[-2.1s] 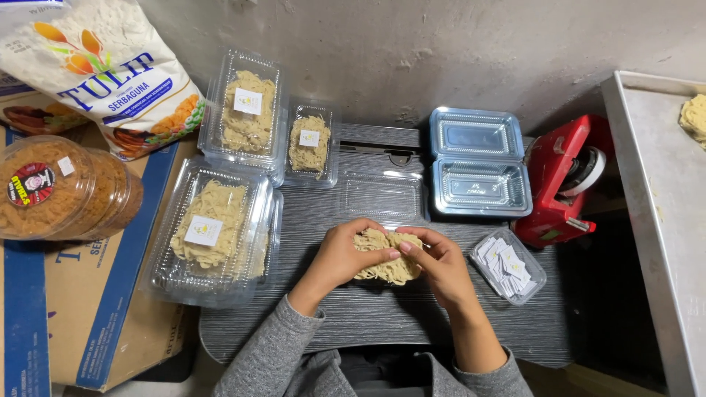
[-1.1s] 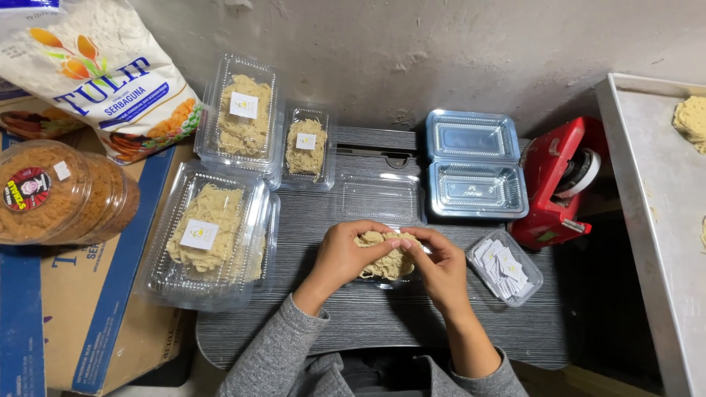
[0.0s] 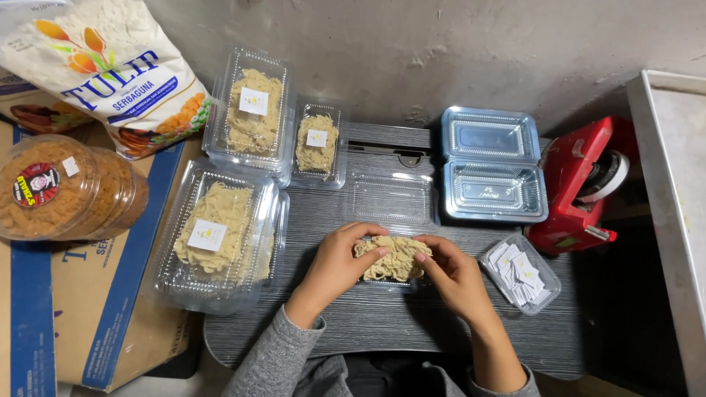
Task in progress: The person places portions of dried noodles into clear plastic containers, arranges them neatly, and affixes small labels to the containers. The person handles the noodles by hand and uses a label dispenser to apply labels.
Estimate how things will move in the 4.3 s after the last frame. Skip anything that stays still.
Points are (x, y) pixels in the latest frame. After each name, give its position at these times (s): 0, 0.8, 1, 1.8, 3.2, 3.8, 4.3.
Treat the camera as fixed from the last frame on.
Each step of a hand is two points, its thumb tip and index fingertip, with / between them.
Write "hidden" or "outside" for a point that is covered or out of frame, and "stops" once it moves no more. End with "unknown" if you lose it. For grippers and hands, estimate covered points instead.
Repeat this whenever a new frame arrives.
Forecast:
portion of yellow noodles: (392, 258) (391, 262) (391, 264) (402, 268) (388, 270) (388, 268) (382, 286)
small clear plastic clamshell container: (390, 229) (390, 229) (390, 229) (390, 229) (392, 251) (390, 252) (389, 286)
left hand: (384, 251)/(389, 229) (377, 248)/(380, 247) (375, 250)/(377, 249) (395, 255)/(386, 252) (376, 249)/(379, 248) (369, 239)/(350, 206) (332, 235)/(365, 250)
right hand: (415, 256)/(412, 237) (413, 248)/(411, 239) (416, 249)/(414, 245) (419, 257)/(422, 253) (411, 272)/(408, 256) (415, 267)/(419, 244) (459, 252)/(434, 245)

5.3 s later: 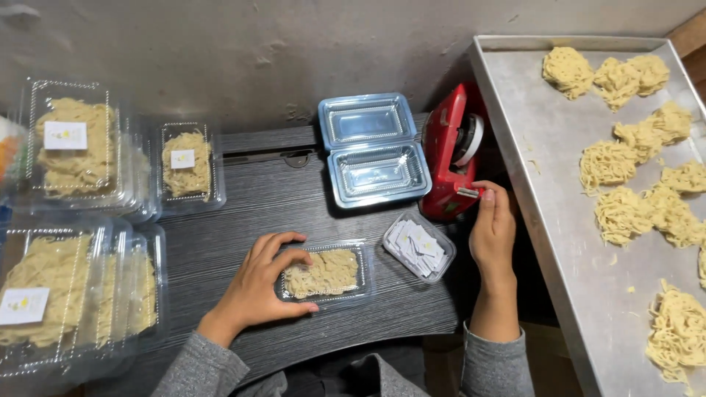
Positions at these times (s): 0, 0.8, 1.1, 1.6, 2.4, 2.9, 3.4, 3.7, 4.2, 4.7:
right hand: (491, 193)/(475, 186) (462, 190)/(468, 187) (462, 191)/(470, 188) (464, 194)/(474, 188) (471, 198)/(477, 203) (467, 207)/(472, 213) (465, 199)/(470, 218) (464, 199)/(470, 215) stops

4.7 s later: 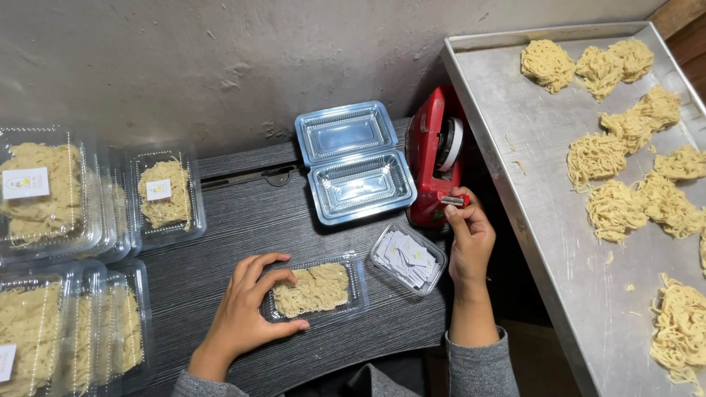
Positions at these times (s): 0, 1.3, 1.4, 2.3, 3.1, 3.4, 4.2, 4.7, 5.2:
portion of yellow noodles: (311, 290) (303, 270) (299, 271) (297, 265) (294, 265) stops
small clear plastic clamshell container: (314, 290) (303, 270) (300, 271) (292, 266) (288, 264) stops
short strip of clear tape: hidden (376, 299) (361, 308) (345, 307) (344, 302) (338, 300) (339, 298) (336, 307) (333, 303)
left hand: (307, 326)/(296, 286) (270, 280)/(278, 268) (295, 290)/(299, 278) (306, 286)/(314, 286) (315, 292)/(311, 288) (331, 295)/(314, 292) (329, 295)/(313, 294) stops
right hand: (450, 208)/(453, 220) (380, 297)/(383, 293) (363, 308)/(364, 305) (345, 305)/(342, 303) (345, 301)/(344, 299) (344, 300)/(341, 298) (346, 297)/(351, 284) (356, 312)/(343, 305) (355, 321)/(341, 298)

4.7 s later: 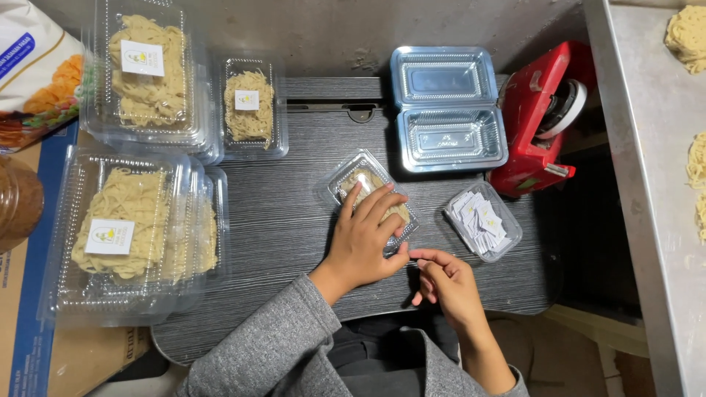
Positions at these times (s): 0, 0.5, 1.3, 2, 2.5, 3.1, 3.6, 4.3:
left hand: (404, 243)/(395, 239) (405, 242)/(395, 239) (405, 242)/(395, 238) (417, 251)/(395, 236) stops
right hand: (422, 263)/(409, 254) (425, 270)/(410, 247) (427, 267)/(408, 248) (560, 197)/(574, 169) (563, 170)/(552, 168) (567, 170)/(559, 172) (549, 183)/(540, 185) (544, 178)/(537, 183)

